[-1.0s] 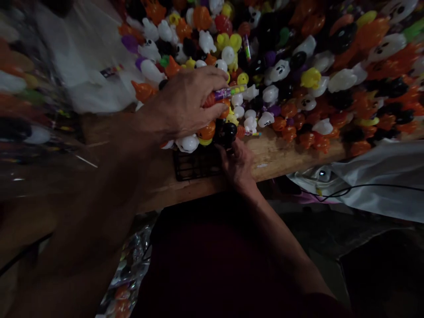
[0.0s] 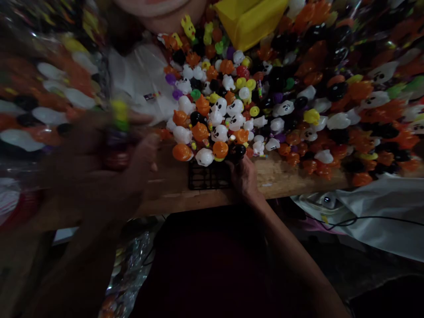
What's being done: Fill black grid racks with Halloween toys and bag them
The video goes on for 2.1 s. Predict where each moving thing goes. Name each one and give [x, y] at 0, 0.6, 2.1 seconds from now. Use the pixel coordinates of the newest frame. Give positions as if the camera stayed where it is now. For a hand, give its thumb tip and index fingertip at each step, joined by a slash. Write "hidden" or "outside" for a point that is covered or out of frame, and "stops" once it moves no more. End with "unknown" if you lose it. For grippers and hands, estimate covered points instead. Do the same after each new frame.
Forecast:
orange pumpkin toy with orange collar: [117, 150] [175, 151] [151, 172]
left hand: [158, 137]/[156, 123] [192, 148]/[193, 136] [179, 164]/[168, 138]
right hand: [229, 158]/[228, 157] [202, 147]/[200, 139] [221, 135]/[216, 134]

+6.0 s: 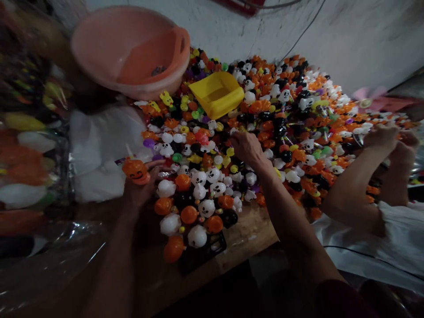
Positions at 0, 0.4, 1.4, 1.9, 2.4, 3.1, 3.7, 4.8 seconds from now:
orange pumpkin toy with orange collar: [136, 171] [140, 171] hidden hidden [282, 98] [277, 99] [187, 238] outside
orange pumpkin toy with yellow collar: hidden hidden hidden hidden hidden hidden [228, 220] [152, 291]
white ghost toy with yellow collar: hidden hidden hidden hidden hidden [334, 95] [271, 214] [212, 259]
right hand: [230, 139]/[228, 142] [225, 146]/[221, 147] [237, 170]/[229, 169] [266, 180]/[262, 173] [334, 116]/[342, 113] [334, 115]/[323, 109] [266, 223]/[258, 224] [206, 254]/[204, 255]

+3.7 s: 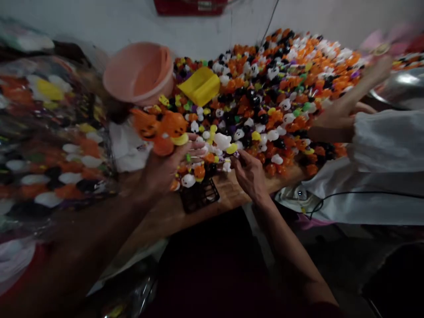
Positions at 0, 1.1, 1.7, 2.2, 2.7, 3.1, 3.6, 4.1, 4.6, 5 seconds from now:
orange pumpkin toy with orange collar: [147, 125] [148, 234] [137, 225] [136, 222] [147, 230] [147, 231] [183, 213] [164, 210] [124, 215] [125, 212]
orange pumpkin toy with yellow collar: [174, 126] [161, 214] [143, 210] [145, 200] [154, 216] [158, 211] [193, 194] [180, 212] [202, 196] [187, 191]
white ghost toy with yellow collar: [223, 141] [200, 192] [181, 191] [176, 192] [178, 190] [170, 194] stops
left hand: [198, 141]/[196, 139] [172, 225]/[178, 227] [164, 220]/[169, 220] [167, 216]/[169, 217] [174, 226]/[179, 224] [178, 226]/[175, 224] [191, 220]/[190, 220] [187, 215]/[188, 200] [160, 213]/[164, 201] [160, 204]/[164, 192]
right hand: [230, 157]/[228, 161] [200, 196]/[199, 198] [178, 197]/[182, 200] [178, 199]/[179, 201] [180, 198]/[179, 201] [187, 205]/[183, 200] [194, 210]/[189, 213] [195, 228]/[189, 237] [202, 208]/[203, 209] [191, 194]/[189, 194]

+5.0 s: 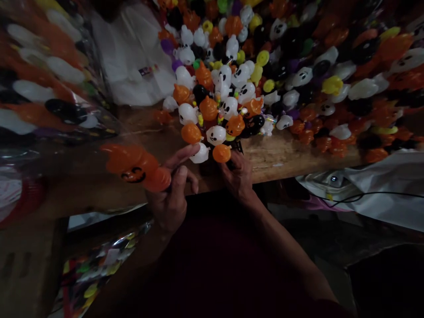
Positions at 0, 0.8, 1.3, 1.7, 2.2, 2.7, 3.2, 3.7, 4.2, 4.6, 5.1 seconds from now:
orange pumpkin toy with orange collar: [134, 169] [192, 189] [260, 170] [245, 168] [239, 187] [257, 179] [229, 167] [253, 164] [239, 190] [226, 217] [234, 215]
black toy with purple collar: hidden hidden hidden hidden hidden hidden hidden [333, 79] [326, 155] [298, 154] [253, 143]
left hand: [185, 165]/[192, 149] [212, 194]/[218, 190] [241, 194]/[243, 184] [257, 185]/[245, 159] [256, 197]/[247, 184] [255, 174]/[259, 170] [227, 161]/[237, 157] [249, 160]/[256, 159] unknown
right hand: [219, 157]/[215, 157] [219, 160]/[216, 155] [235, 180]/[235, 184] [239, 187]/[240, 190] [246, 202]/[239, 198] [301, 116]/[292, 115] [290, 55]/[287, 64] [301, 106]/[290, 118] [295, 173]/[276, 177] [267, 172]/[258, 169] [236, 153]/[235, 155]

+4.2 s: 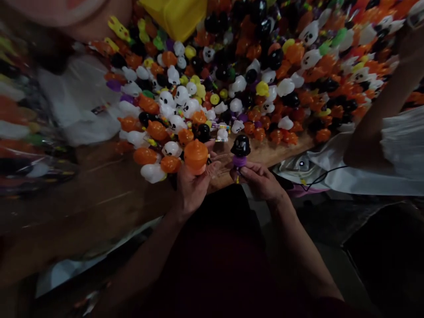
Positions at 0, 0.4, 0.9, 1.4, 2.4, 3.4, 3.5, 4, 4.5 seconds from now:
orange pumpkin toy with orange collar: [202, 197] [190, 227] [204, 223] [207, 228] [194, 193] [238, 192] [237, 184] [238, 171] [246, 160]
black toy with purple collar: [241, 148] [227, 152] [194, 151] [192, 153] [178, 159] stops
right hand: [240, 168]/[232, 176] [221, 173]/[216, 173] [195, 163]/[196, 165] [198, 164]/[203, 173] [223, 139]/[217, 136] [235, 153]/[234, 153] [232, 151]/[230, 149] [235, 133]/[228, 127] [244, 117]/[242, 121]

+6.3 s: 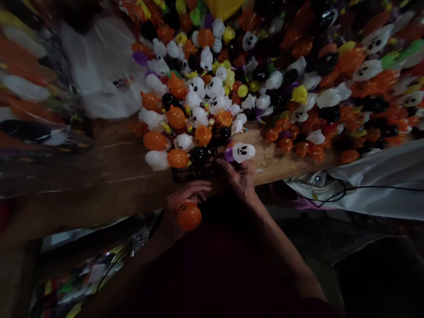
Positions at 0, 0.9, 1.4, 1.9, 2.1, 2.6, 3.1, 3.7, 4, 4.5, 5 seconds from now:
orange pumpkin toy with orange collar: [189, 216] [225, 229] [235, 245] [246, 216] [253, 205] [255, 203] [257, 201] [254, 198] [261, 183] [262, 216] [191, 222]
white ghost toy with purple collar: [242, 153] [227, 156] [219, 158] [226, 154] stops
red toy with white collar: hidden hidden hidden hidden [210, 83] [210, 83] [210, 83] [239, 72] [286, 95] [320, 154] [212, 190]
left hand: [197, 191]/[209, 191] [219, 186]/[239, 181] [227, 191]/[253, 183] [250, 203]/[262, 194] [253, 188]/[259, 184] unknown

